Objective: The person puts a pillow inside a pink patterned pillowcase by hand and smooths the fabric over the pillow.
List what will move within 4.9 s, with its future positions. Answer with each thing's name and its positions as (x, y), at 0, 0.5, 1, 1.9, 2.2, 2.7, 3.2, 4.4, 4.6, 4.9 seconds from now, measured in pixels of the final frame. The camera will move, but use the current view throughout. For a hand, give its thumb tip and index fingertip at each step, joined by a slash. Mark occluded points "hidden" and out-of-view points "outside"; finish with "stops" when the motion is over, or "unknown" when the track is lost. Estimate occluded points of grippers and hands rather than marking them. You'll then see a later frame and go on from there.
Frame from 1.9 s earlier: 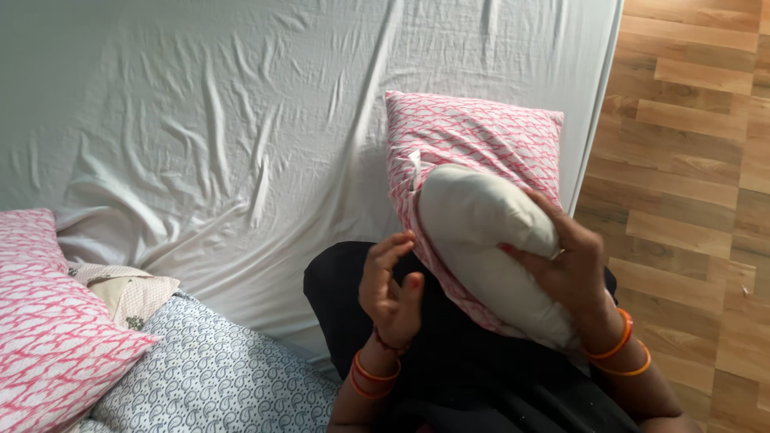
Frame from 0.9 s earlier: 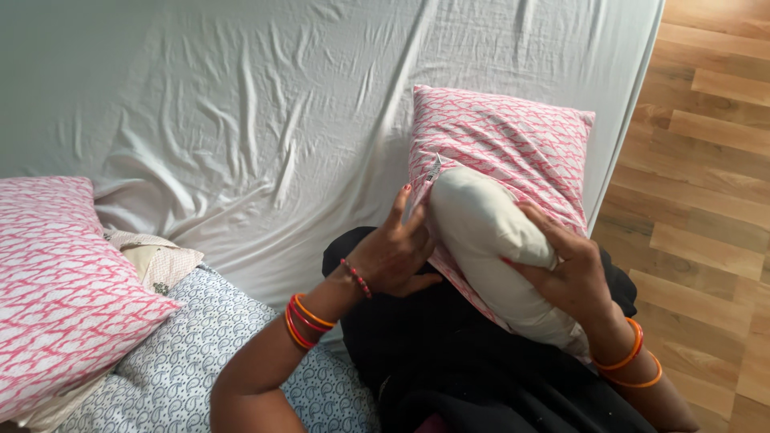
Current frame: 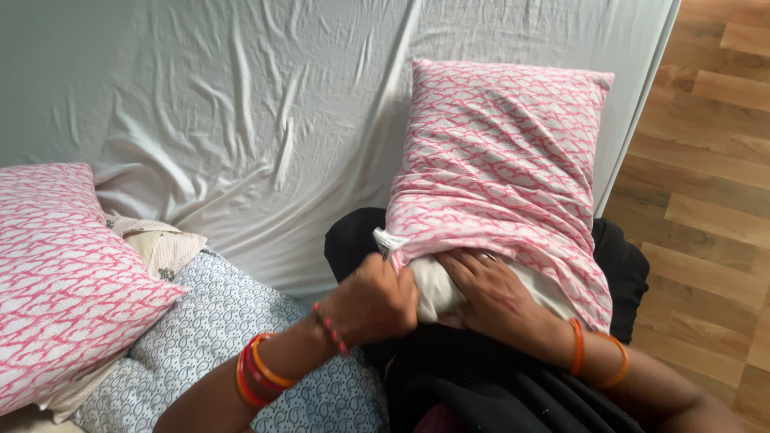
pink patterned pillowcase: (503, 180) (483, 183) (479, 189) (480, 201) (476, 200) (483, 207) (483, 205) (486, 213) stops
white pillow: (443, 279) (400, 255) hidden hidden hidden hidden hidden hidden hidden hidden
left hand: (399, 292)/(385, 296) (384, 301)/(376, 302) (384, 278)/(374, 281) (371, 291)/(358, 274) (485, 354)/(510, 301) (458, 316)/(472, 270) (511, 342)/(544, 316) (451, 325)/(465, 311) (456, 324)/(471, 310) (461, 324)/(477, 308)
right hand: (456, 304)/(440, 262) (405, 230)/(405, 207) (397, 267)/(384, 259) (579, 342)/(605, 347) (550, 341)/(585, 345) (577, 325)/(615, 319) (555, 350)/(584, 347) (572, 335)/(572, 323) (575, 301)/(566, 256) (587, 256)/(660, 176)

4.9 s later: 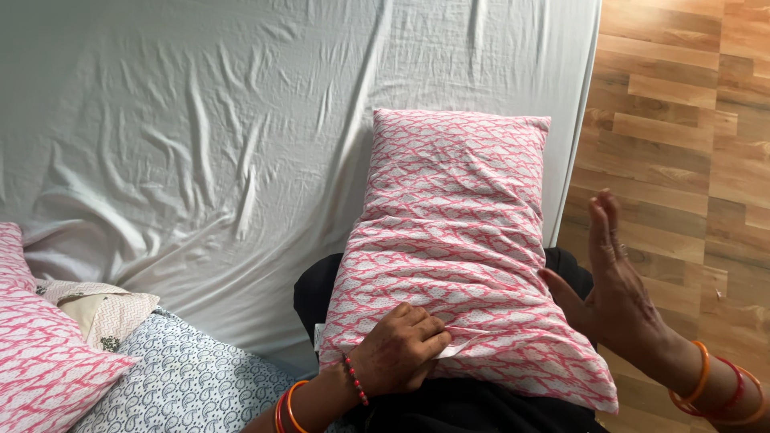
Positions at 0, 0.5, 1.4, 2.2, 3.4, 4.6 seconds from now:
white pillow: hidden hidden hidden hidden (407, 353) (402, 302)
left hand: (432, 357)/(446, 339) (436, 369)/(440, 357) (435, 337)/(429, 332) (414, 383)/(408, 317) (398, 333)/(354, 270) (393, 257)/(371, 219)
right hand: (543, 281)/(597, 205) (477, 343)/(470, 284) (451, 339)/(415, 299) (435, 350)/(411, 339) (580, 221)/(651, 198) (423, 267)/(429, 229)

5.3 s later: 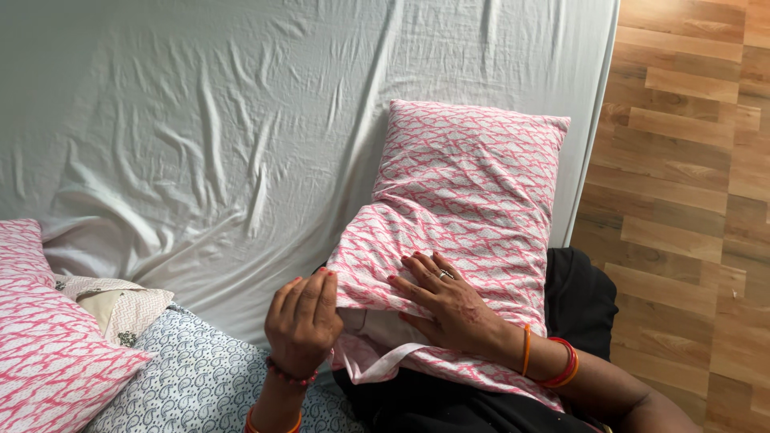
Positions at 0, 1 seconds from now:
pink patterned pillowcase: (463, 236) (444, 241)
white pillow: (385, 327) (352, 321)
left hand: (322, 295)/(330, 271) (276, 267)/(280, 251)
right hand: (403, 319)/(391, 277) (407, 344)/(394, 295)

